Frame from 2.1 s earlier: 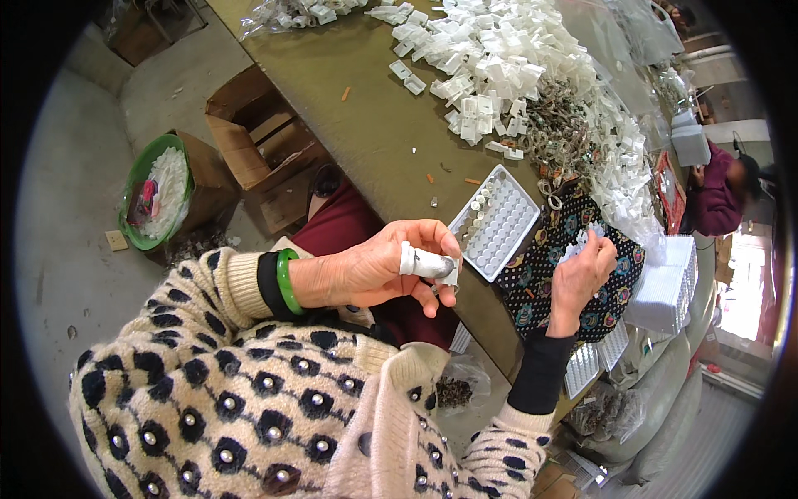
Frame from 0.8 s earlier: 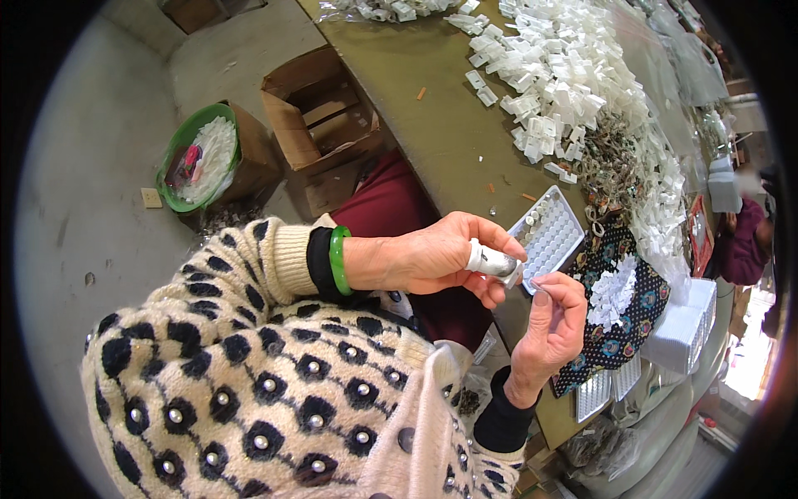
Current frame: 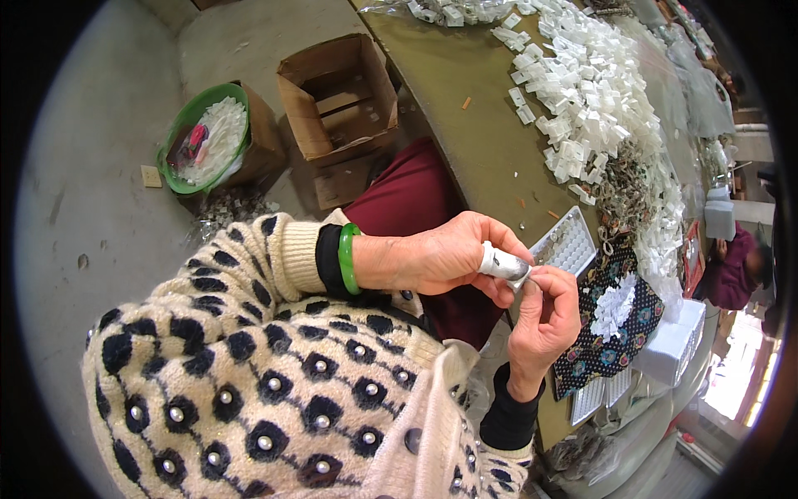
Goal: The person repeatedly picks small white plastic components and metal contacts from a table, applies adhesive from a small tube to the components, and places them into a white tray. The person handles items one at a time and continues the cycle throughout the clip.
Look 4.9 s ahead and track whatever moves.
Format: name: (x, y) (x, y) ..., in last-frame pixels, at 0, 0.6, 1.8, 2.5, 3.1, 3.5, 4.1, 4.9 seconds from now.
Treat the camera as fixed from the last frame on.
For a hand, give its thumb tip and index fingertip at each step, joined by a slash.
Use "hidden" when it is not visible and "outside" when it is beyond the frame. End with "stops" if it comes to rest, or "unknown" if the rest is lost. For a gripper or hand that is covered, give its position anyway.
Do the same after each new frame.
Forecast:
metal contact piece with key ring: hidden hidden (651, 267) (567, 285) (557, 284) (544, 292) (543, 277) (598, 276)
left hand: (522, 260)/(526, 265) (512, 260)/(517, 262) (519, 293)/(524, 297) (552, 271)/(556, 261) (549, 282)/(549, 277) (542, 285)/(535, 290) (548, 260)/(542, 279) (557, 197)/(578, 191)
right hand: (530, 281)/(535, 283) (524, 280)/(530, 271) (666, 259)/(658, 249) (587, 284)/(589, 272) (563, 288)/(561, 273) (539, 293)/(545, 286) (542, 284)/(554, 280) (596, 282)/(601, 282)

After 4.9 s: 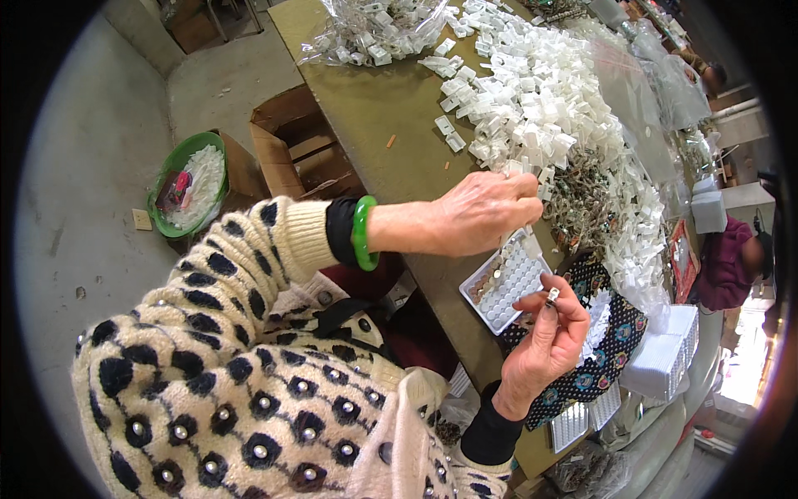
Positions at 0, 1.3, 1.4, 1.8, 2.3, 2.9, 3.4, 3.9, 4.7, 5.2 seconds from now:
white plastic hinged casing: hidden (494, 288) (504, 279) (502, 265) (495, 278) (480, 264) (482, 263) (464, 272) (491, 280) (494, 288)
metal contact piece with key ring: (551, 297) (507, 294) (500, 294) (497, 290) (488, 291) (486, 282) (474, 282) (455, 287) (478, 292) (478, 298)
left hand: (507, 224)/(524, 216) (484, 294)/(500, 271) (484, 297)/(500, 274) (486, 293)/(496, 276) (486, 292)/(483, 271) (477, 274)/(484, 266) (470, 273)/(479, 263) (466, 286)/(464, 278) (475, 301)/(486, 282) (475, 309)/(488, 290)
right hand: (549, 302)/(555, 302) (508, 299)/(512, 299) (506, 300)/(507, 298) (488, 303)/(501, 297) (489, 298)/(496, 298) (485, 294)/(488, 293) (528, 280)/(527, 273) (531, 270)/(533, 269) (490, 300)/(496, 290) (490, 305)/(500, 298)

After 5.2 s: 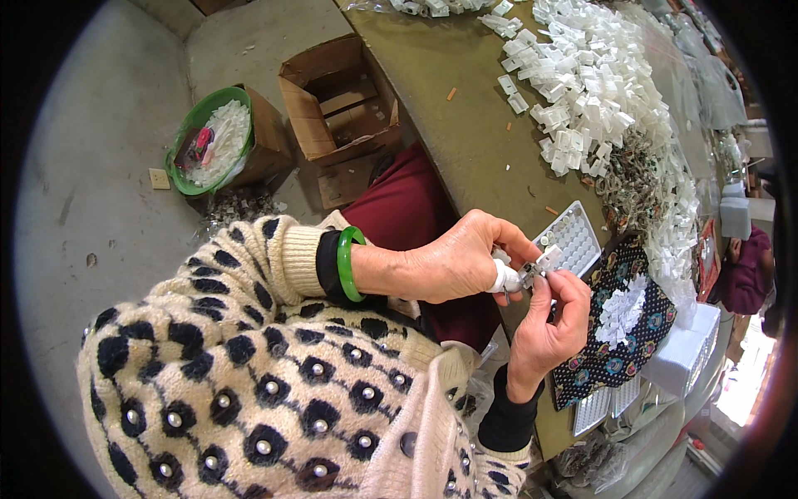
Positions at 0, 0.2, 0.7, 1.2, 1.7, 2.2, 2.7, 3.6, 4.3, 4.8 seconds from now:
white plastic hinged casing: (545, 262) (544, 263) (533, 252) (551, 261) (552, 267) (556, 280) (553, 272) (547, 287) (528, 290) (518, 276)
metal contact piece with key ring: (527, 272) (528, 272) (521, 267) (537, 276) (533, 280) (538, 287) (531, 286) (528, 296) (506, 303) (505, 292)
left hand: (525, 284)/(537, 264) (528, 285)/(533, 265) (521, 266)/(526, 258) (524, 265)/(542, 258) (526, 272)/(539, 269) (530, 290)/(540, 282) (527, 272)/(535, 268) (527, 285)/(531, 279) (523, 269)/(519, 279) (520, 267)/(523, 259)
right hand: (538, 280)/(551, 274) (532, 281)/(544, 276) (552, 271)/(558, 257) (554, 288)/(563, 282) (541, 283)/(551, 278) (538, 291)/(560, 264) (561, 279)/(571, 263) (550, 285)/(560, 282) (523, 288)/(538, 272) (593, 295)/(602, 287)

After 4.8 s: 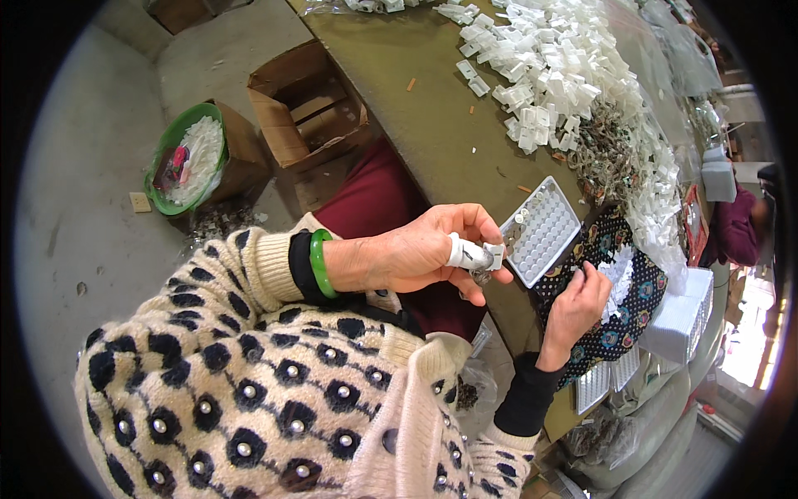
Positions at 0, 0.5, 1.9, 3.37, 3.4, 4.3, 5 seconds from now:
metal contact piece with key ring: hidden hidden hidden (533, 231) (532, 231) (498, 265) (510, 237)
small white plastic insert: (582, 267) (544, 278) hidden hidden hidden hidden hidden
left hand: (494, 248)/(497, 239) (497, 253)/(514, 251) (495, 242)/(490, 235) (516, 230)/(524, 217) (515, 228)/(523, 217) (495, 241)/(496, 255) (504, 170)/(501, 162)
right hand: (578, 271)/(586, 262) (551, 279)/(549, 276) (560, 211)/(562, 209) (534, 234)/(542, 223) (535, 236)/(543, 224) (501, 263)/(512, 261) (514, 246)/(521, 240)

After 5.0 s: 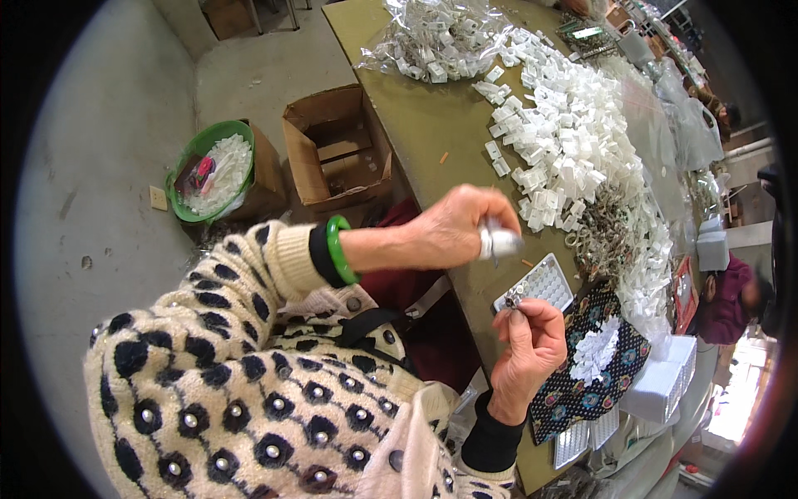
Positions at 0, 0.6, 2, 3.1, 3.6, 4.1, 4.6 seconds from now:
white plastic hinged casing: (493, 151) (488, 170) (527, 286) (521, 286) (515, 284) (508, 274) (512, 281)
metal contact piece with key ring: (512, 302) (510, 303) (529, 308) (518, 308) (512, 301) (510, 293) (509, 302)
left hand: (515, 245)/(512, 237) (482, 169)/(496, 163) (509, 292)/(524, 280) (508, 312)/(517, 292) (507, 296)/(506, 285) (502, 282)/(500, 274) (503, 292)/(504, 279)
right hand: (514, 310)/(521, 306) (511, 309)/(516, 304) (533, 316)/(537, 313) (516, 318)/(523, 311) (514, 316)/(520, 316) (501, 319)/(507, 319) (508, 311)/(510, 315)

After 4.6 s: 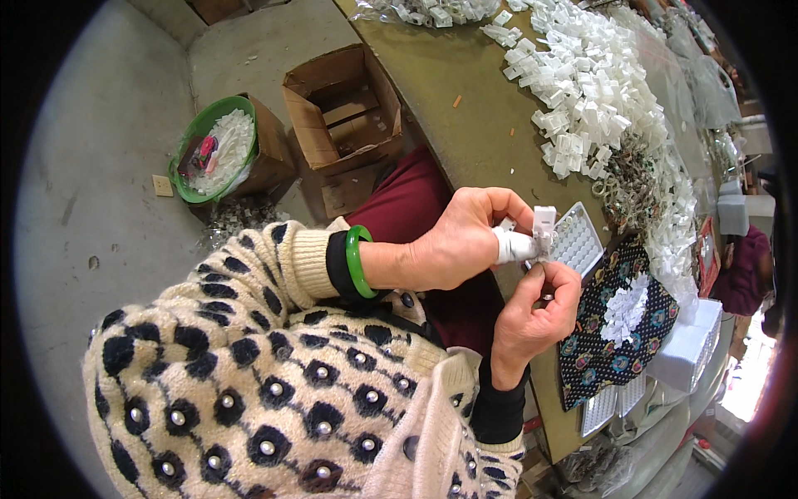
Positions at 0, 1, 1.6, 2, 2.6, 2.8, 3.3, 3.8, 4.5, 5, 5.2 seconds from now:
white plastic hinged casing: (544, 232) (526, 245) (514, 226) (536, 222) (550, 236) (550, 243) (545, 248) (560, 238) (560, 244) (564, 269) (559, 259)
metal contact piece with key ring: (539, 256) (514, 257) (502, 246) (524, 239) (533, 248) (536, 254) (533, 259) (550, 252) (547, 256) (548, 278) (542, 270)
left hand: (532, 245)/(532, 230) (510, 248)/(518, 242) (515, 238)/(513, 231) (522, 239)/(535, 227) (535, 257)/(544, 239) (540, 262)/(545, 247) (531, 259)/(532, 253) (541, 239)/(556, 239) (535, 249)/(547, 246) (536, 278)/(552, 271) (533, 270)/(545, 262)
right hand: (537, 267)/(540, 270) (594, 225)/(595, 220) (579, 236)/(583, 229) (571, 234)/(573, 222) (541, 255)/(545, 241) (548, 265)/(561, 252) (563, 260)/(567, 253) (570, 249)/(575, 242) (553, 263)/(564, 257) (553, 281)/(559, 258) (548, 270)/(558, 241)

